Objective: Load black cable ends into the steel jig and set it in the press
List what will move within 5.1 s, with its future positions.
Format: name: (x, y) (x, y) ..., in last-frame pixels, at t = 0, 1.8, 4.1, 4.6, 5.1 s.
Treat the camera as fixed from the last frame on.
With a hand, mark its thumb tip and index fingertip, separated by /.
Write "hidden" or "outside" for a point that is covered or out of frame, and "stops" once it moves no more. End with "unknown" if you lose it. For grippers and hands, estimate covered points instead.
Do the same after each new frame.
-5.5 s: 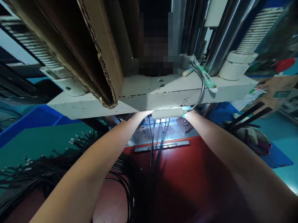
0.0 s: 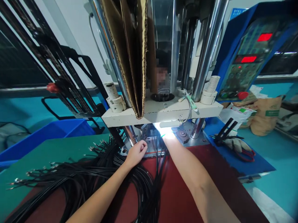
bunch of black cables: hidden hidden (142, 201) (153, 173) outside
bunch of black cables: (159, 168) (147, 170) stops

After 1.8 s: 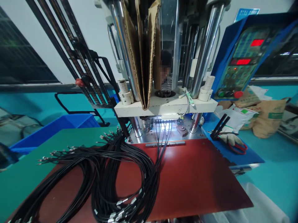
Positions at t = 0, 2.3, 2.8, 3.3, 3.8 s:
bunch of black cables: hidden (144, 174) (154, 155) (119, 204) (116, 206)

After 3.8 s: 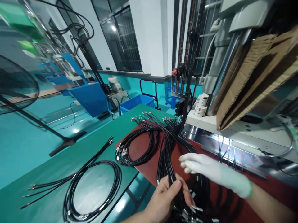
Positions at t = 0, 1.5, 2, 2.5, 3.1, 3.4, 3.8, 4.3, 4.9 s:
steel jig bar: (243, 167) (243, 167) (243, 167) (243, 167) (243, 167) (243, 167) (235, 160) (235, 171) (253, 180)
bunch of black cables: (179, 192) (159, 167) hidden hidden outside outside outside outside outside
left hand: (180, 179)/(186, 190) (147, 145)/(153, 142) unknown
right hand: (184, 164)/(180, 163) (156, 170)/(156, 172) unknown

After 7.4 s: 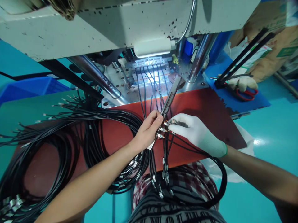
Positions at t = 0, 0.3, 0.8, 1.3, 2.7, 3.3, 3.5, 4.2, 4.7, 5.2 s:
steel jig bar: (165, 112) (166, 112) (168, 110) (168, 114) (169, 117) (169, 117) (170, 118) (173, 117) (170, 117) (173, 118)
bunch of black cables: (222, 170) (222, 169) (224, 173) (222, 168) (226, 166) (227, 166) (228, 169) (228, 171) stops
left hand: (165, 116)/(160, 123) (166, 116)/(162, 123) (168, 119)/(163, 125) (167, 118)/(162, 125) (168, 121)/(163, 127) (168, 120)/(163, 126) (169, 121)/(164, 127) (172, 124)/(166, 129) (169, 121)/(164, 126) (172, 124)/(165, 128)
right hand: (169, 126)/(170, 127) (169, 125)/(171, 130) (165, 125)/(175, 131) (171, 123)/(172, 127) (181, 126)/(183, 125) (188, 125)/(194, 123) (183, 123)/(185, 126) (179, 119)/(184, 128) (184, 113)/(183, 120) (182, 114)/(181, 121)

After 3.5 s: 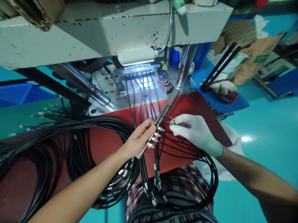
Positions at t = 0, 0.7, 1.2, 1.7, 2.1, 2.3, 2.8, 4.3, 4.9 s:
steel jig bar: (158, 123) (161, 122) (158, 122) (162, 123) (160, 124) (160, 125) (160, 127) stops
bunch of black cables: (212, 168) (212, 170) (213, 168) (214, 170) (214, 169) (215, 169) (216, 163) (213, 163) (213, 175)
left hand: (157, 126)/(154, 132) (160, 129)/(155, 134) (157, 126)/(153, 132) (161, 129)/(155, 133) (160, 127)/(155, 133) (160, 127)/(155, 133) (162, 129)/(155, 135) (162, 132)/(157, 137) (161, 130)/(155, 136)
right hand: (170, 127)/(173, 130) (167, 123)/(172, 132) (171, 117)/(172, 124) (169, 119)/(170, 125) (193, 115)/(189, 119) (185, 125)/(184, 126) (177, 116)/(183, 126) (175, 119)/(181, 128) (171, 129)/(173, 129)

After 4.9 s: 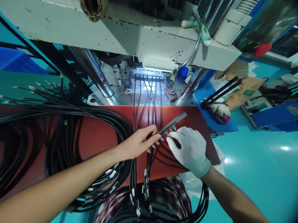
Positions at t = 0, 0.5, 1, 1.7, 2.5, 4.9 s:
steel jig bar: (161, 133) (160, 132) (159, 132) (158, 132) (163, 131) (156, 117)
bunch of black cables: (204, 189) (203, 187) (203, 179) (204, 177) (202, 177) (184, 139)
bunch of black cables: (141, 169) (141, 169) (141, 169) (141, 169) (141, 169) outside
steel jig bar: (149, 72) (149, 72) (149, 72) (149, 72) (149, 72) (146, 104)
left hand: (161, 135)/(154, 140) (161, 135)/(152, 139) (161, 134)/(153, 139) (162, 134)/(153, 139) (164, 127)/(161, 131) unknown
right hand: (170, 137)/(171, 137) (169, 134)/(171, 137) (181, 128)/(181, 128) (176, 128)/(179, 135) (182, 124)/(177, 121) (142, 103)/(147, 103)

